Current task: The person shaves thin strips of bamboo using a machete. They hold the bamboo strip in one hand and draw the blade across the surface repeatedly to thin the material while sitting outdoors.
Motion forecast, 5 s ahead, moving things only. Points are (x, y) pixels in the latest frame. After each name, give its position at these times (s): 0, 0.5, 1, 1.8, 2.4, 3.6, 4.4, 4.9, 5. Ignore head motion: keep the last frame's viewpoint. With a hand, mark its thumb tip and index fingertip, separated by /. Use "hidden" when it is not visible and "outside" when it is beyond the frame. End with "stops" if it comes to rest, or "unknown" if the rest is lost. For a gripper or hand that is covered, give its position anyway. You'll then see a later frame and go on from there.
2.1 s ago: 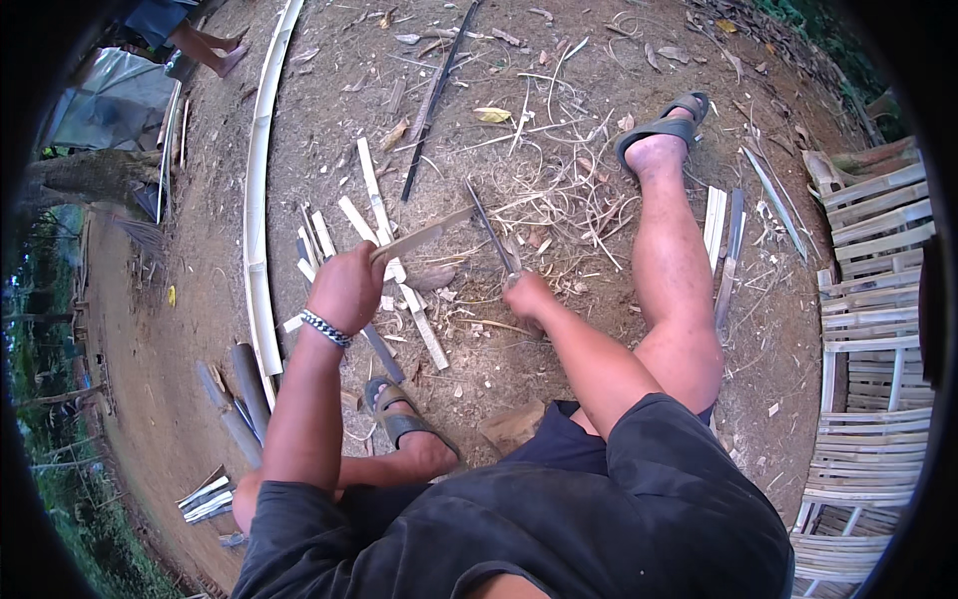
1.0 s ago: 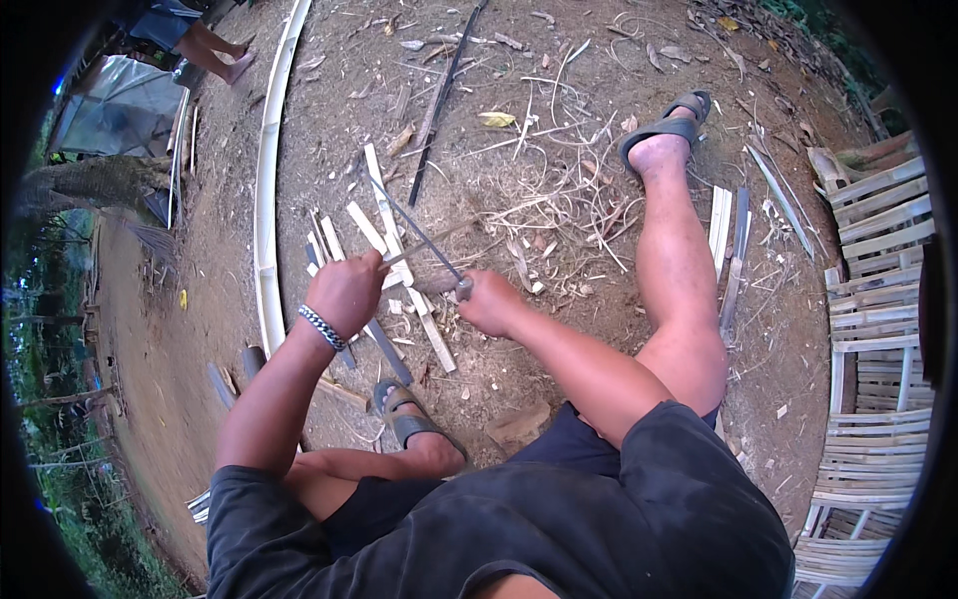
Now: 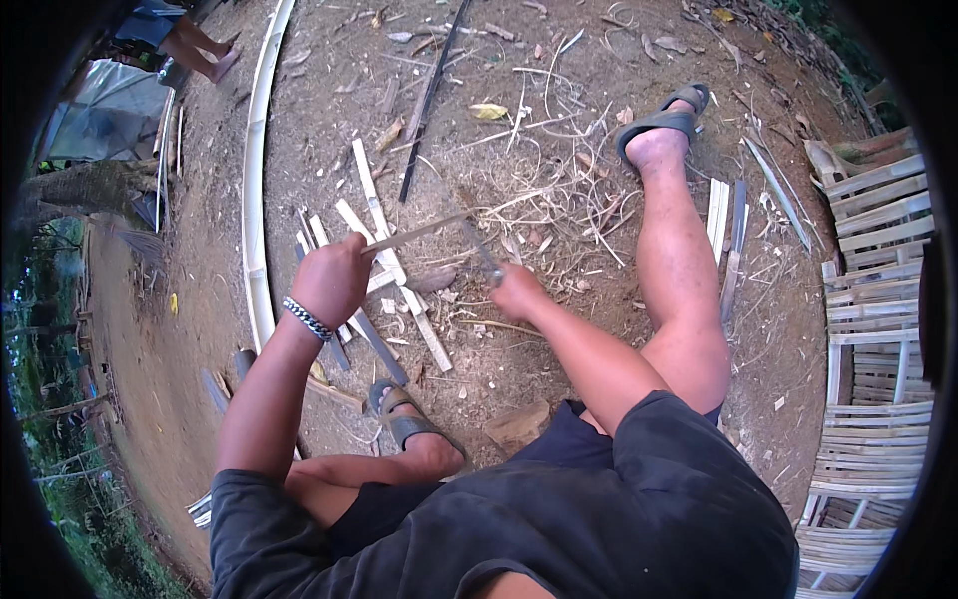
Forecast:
machete: (474, 237) (399, 248) (449, 244) (387, 258) (373, 256) (484, 261) (496, 243) (455, 226) (446, 245)
short bamboo strip with dark outer skin: (409, 235) (406, 240) (405, 241) (402, 245) (408, 250) (410, 238) (392, 247) (392, 248) (401, 249)
left hand: (375, 252)/(360, 257) (363, 259)/(354, 260) (368, 264)/(359, 263) (355, 258)/(355, 246) (367, 270)/(361, 262) (360, 250)/(365, 246) (377, 259)/(375, 253) (365, 274)/(355, 277) (366, 276)/(357, 280)
right hand: (504, 286)/(506, 276) (464, 297)/(457, 283) (498, 287)/(497, 275) (445, 306)/(437, 291) (460, 309)/(448, 286) (508, 300)/(509, 292) (523, 294)/(525, 289) (478, 285)/(486, 267) (464, 295)/(470, 276)

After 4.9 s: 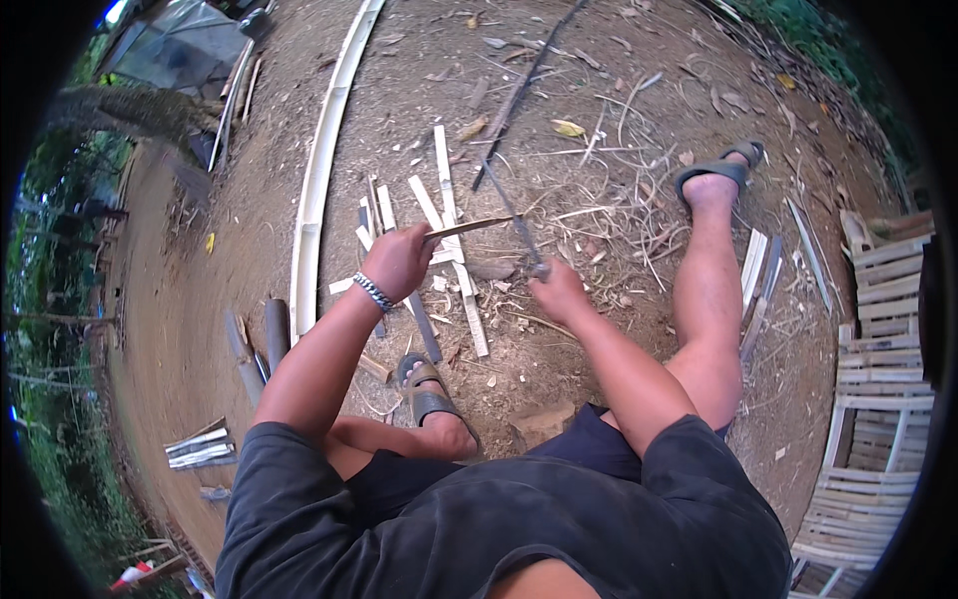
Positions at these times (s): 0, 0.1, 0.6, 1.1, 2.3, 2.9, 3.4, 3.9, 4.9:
machete: (519, 225) (508, 239) (464, 254) (474, 246) (478, 247) (515, 231) (539, 247) (426, 242) (487, 242)
short bamboo strip with dark outer skin: (465, 226) (473, 229) (467, 237) (470, 233) (474, 228) (461, 234) (449, 225) (441, 238) (451, 239)
left hand: (435, 243)/(423, 245) (436, 245)/(425, 248) (434, 256)/(426, 255) (440, 254)/(429, 257) (427, 246)/(424, 240) (420, 259)/(419, 250) (398, 242)/(397, 243) (387, 249)/(386, 259) (390, 245)/(391, 268)
right hand: (530, 283)/(539, 269) (516, 288)/(523, 274) (492, 294)/(489, 270) (508, 292)/(502, 279) (517, 288)/(510, 279) (536, 291)/(534, 280) (556, 291)/(559, 288) (484, 299)/(476, 287) (512, 298)/(511, 289)

